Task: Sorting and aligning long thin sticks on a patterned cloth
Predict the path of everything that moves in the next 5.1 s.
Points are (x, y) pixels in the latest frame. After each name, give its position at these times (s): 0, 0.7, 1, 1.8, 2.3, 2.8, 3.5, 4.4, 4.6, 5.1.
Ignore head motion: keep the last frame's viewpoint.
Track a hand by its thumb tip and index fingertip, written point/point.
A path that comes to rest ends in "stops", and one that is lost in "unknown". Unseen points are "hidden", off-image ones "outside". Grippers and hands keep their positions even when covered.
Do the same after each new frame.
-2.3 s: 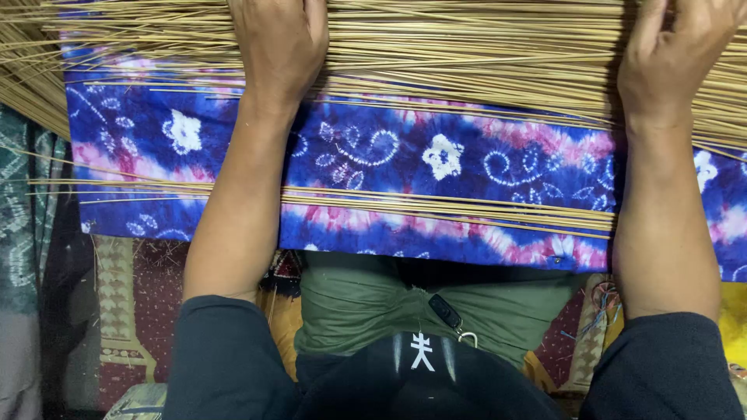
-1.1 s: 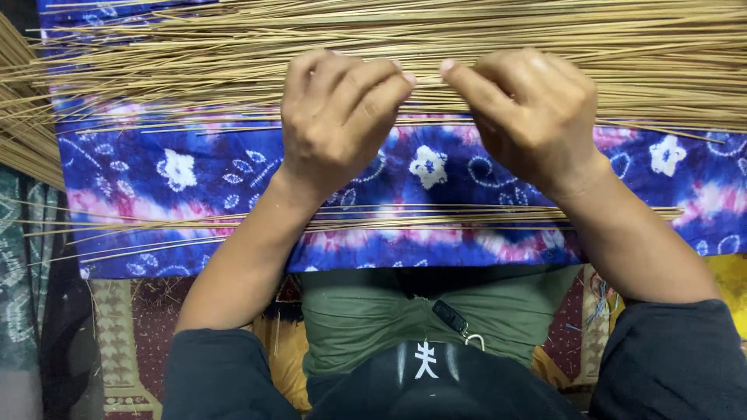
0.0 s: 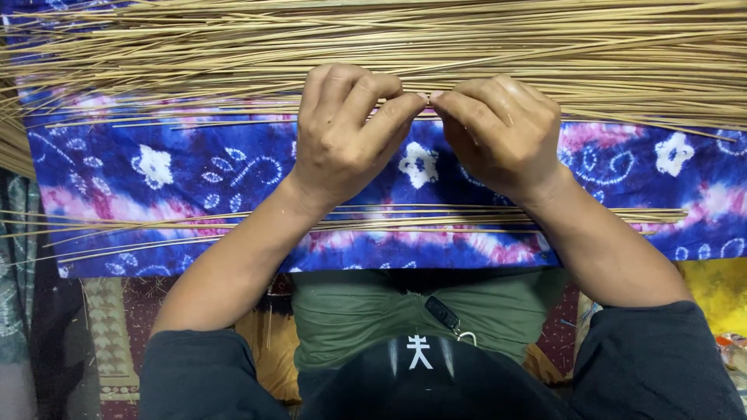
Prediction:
left hand: (414, 98)/(420, 95) (418, 98)/(405, 98) (417, 96)/(406, 96) (408, 93)/(416, 89) (409, 94)/(415, 90) (399, 87)/(410, 82) (396, 89)/(406, 75) (390, 94)/(411, 81) (393, 97)/(414, 92) (390, 99)/(412, 91)
right hand: (441, 104)/(437, 98) (445, 94)/(444, 88) (452, 96)/(441, 88) (468, 88)/(437, 83) (454, 98)/(432, 88) (456, 92)/(436, 82) (459, 87)/(439, 79) (458, 91)/(437, 86) (453, 97)/(430, 87) (454, 100)/(427, 89)

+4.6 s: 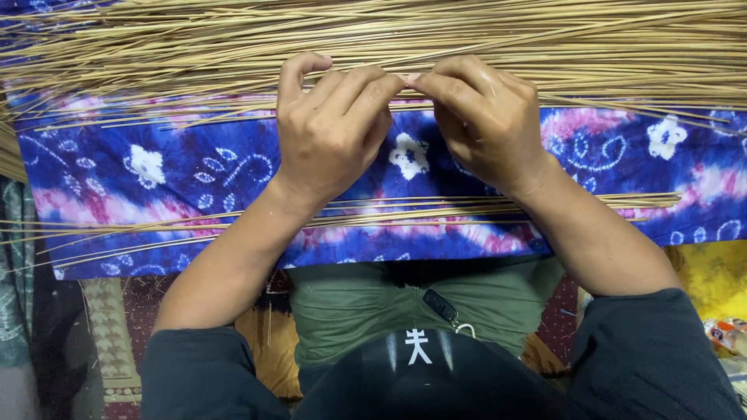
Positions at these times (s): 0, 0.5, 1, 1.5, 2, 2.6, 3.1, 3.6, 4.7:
long thin tan stick: (449, 73) (448, 74) (442, 71) (432, 73) (408, 75) (389, 72) (383, 72) (384, 71) (376, 83)
left hand: (376, 86)/(397, 81) (373, 89)/(396, 80) (370, 87)/(395, 77) (382, 84)/(396, 76) (373, 85)/(393, 81) (366, 83)/(386, 70) (370, 96)/(393, 66) (362, 94)/(391, 67) (385, 94)/(409, 66)
right hand: (438, 86)/(414, 76) (440, 89)/(412, 78) (440, 88)/(412, 74) (436, 86)/(411, 75) (435, 94)/(411, 74) (464, 87)/(416, 64) (465, 89)/(416, 67) (471, 82)/(423, 64) (466, 88)/(422, 68)

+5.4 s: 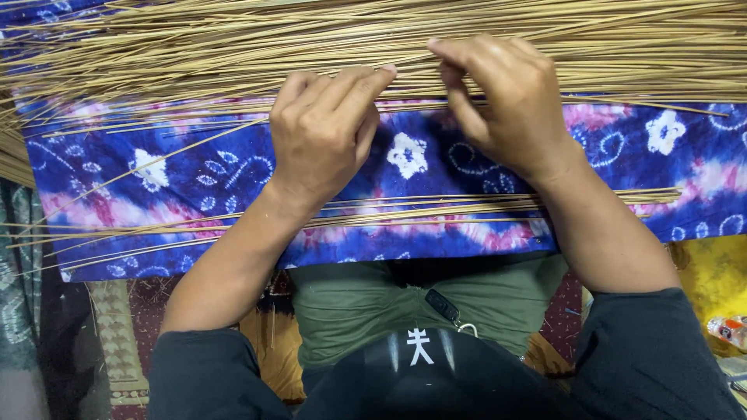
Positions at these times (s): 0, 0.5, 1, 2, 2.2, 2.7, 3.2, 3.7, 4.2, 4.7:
long thin tan stick: (356, 84) (356, 86) (355, 84) (356, 89) (354, 86) (354, 89) (350, 91) stops
left hand: (367, 95)/(391, 72) (366, 94)/(393, 77) (374, 97)/(400, 70) (384, 102)/(411, 67) (375, 95)/(403, 65) (373, 97)/(404, 67) (377, 96)/(406, 66) (374, 97)/(405, 67) (372, 90)/(404, 63) (381, 95)/(405, 70)
right hand: (444, 75)/(427, 57) (439, 84)/(425, 58) (442, 86)/(414, 65) (446, 89)/(415, 81) (445, 92)/(429, 62) (453, 78)/(423, 64) (444, 91)/(423, 62) (470, 71)/(430, 53) (447, 88)/(430, 60) (461, 85)/(429, 62)

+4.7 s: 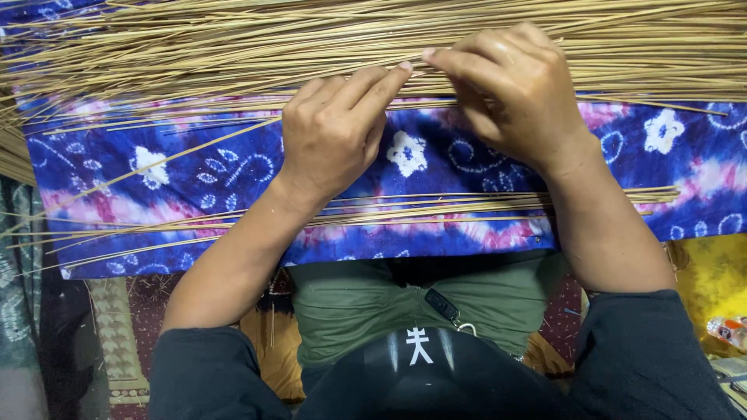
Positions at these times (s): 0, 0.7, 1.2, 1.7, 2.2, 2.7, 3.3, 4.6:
long thin tan stick: (344, 89) (339, 92) (336, 94) (337, 96) (336, 97) (335, 97) (336, 100) (314, 91)
left hand: (381, 92)/(405, 68) (381, 109)/(403, 67) (382, 107)/(403, 70) (383, 106)/(406, 68) (384, 111)/(411, 68) (384, 112)/(407, 72) (394, 94)/(409, 81) (386, 82)/(389, 80)
right hand: (461, 83)/(429, 60) (453, 80)/(424, 70) (455, 77)/(428, 74) (463, 82)/(426, 68) (468, 84)/(422, 69) (446, 83)/(434, 75) (442, 73)/(474, 79) (460, 66)/(442, 61)

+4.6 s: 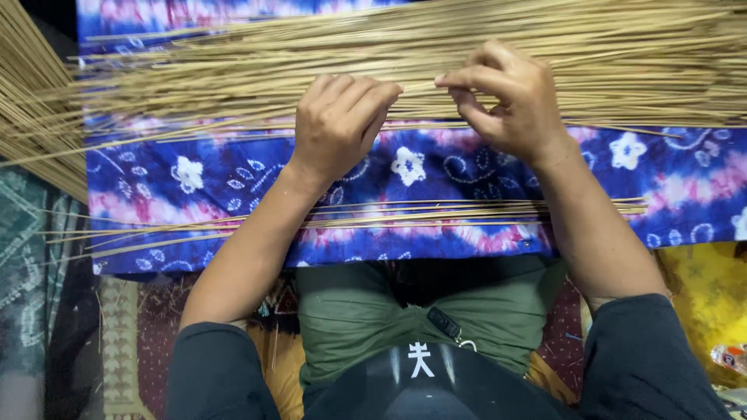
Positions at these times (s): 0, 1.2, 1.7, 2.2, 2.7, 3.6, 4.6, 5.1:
long thin tan stick: (338, 102) (351, 130) (361, 114) (376, 102) (383, 104) (371, 109) (403, 108) (407, 107)
left hand: (394, 93)/(396, 92) (368, 147)/(383, 133) (386, 129)/(395, 116) (381, 107)/(391, 94) (385, 107)/(403, 98) (390, 116)/(399, 105) (386, 111)/(407, 99) (386, 108)/(408, 101)
right hand: (451, 86)/(437, 82) (508, 129)/(519, 124) (485, 117)/(498, 113) (497, 100)/(504, 92) (512, 103)/(480, 98) (450, 109)/(426, 108) (461, 104)/(434, 105) (460, 104)/(432, 106)

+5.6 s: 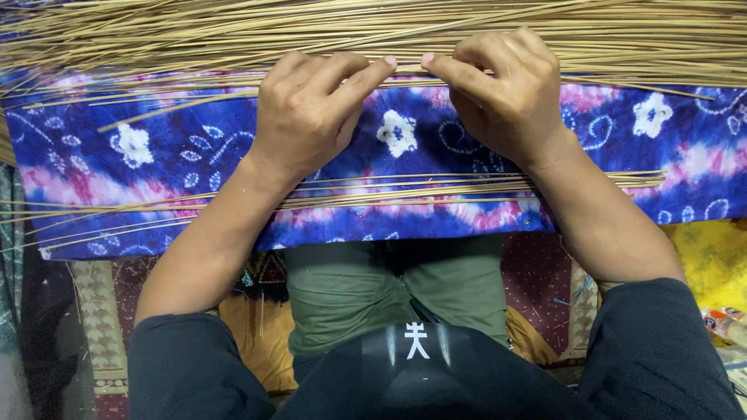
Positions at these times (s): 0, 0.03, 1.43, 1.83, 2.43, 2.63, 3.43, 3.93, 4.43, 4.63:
long thin tan stick: (414, 66) (412, 66) (448, 73) (460, 69) (484, 72) (496, 63) (518, 73) (538, 80) (555, 89) (554, 90)
left hand: (368, 74)/(388, 64) (365, 74)/(389, 60) (377, 81)/(397, 74) (377, 79)/(393, 72) (371, 81)/(393, 70) (360, 73)/(386, 61) (371, 88)/(391, 71) (376, 92)/(392, 72) (364, 89)/(391, 74) (368, 83)/(390, 75)
right hand: (462, 58)/(427, 61) (463, 57)/(429, 61) (440, 71)/(415, 75) (437, 70)/(418, 70) (444, 69)/(414, 74) (455, 62)/(431, 63) (439, 72)/(415, 76) (436, 79)/(414, 82) (432, 82)/(409, 83) (429, 84)/(407, 82)

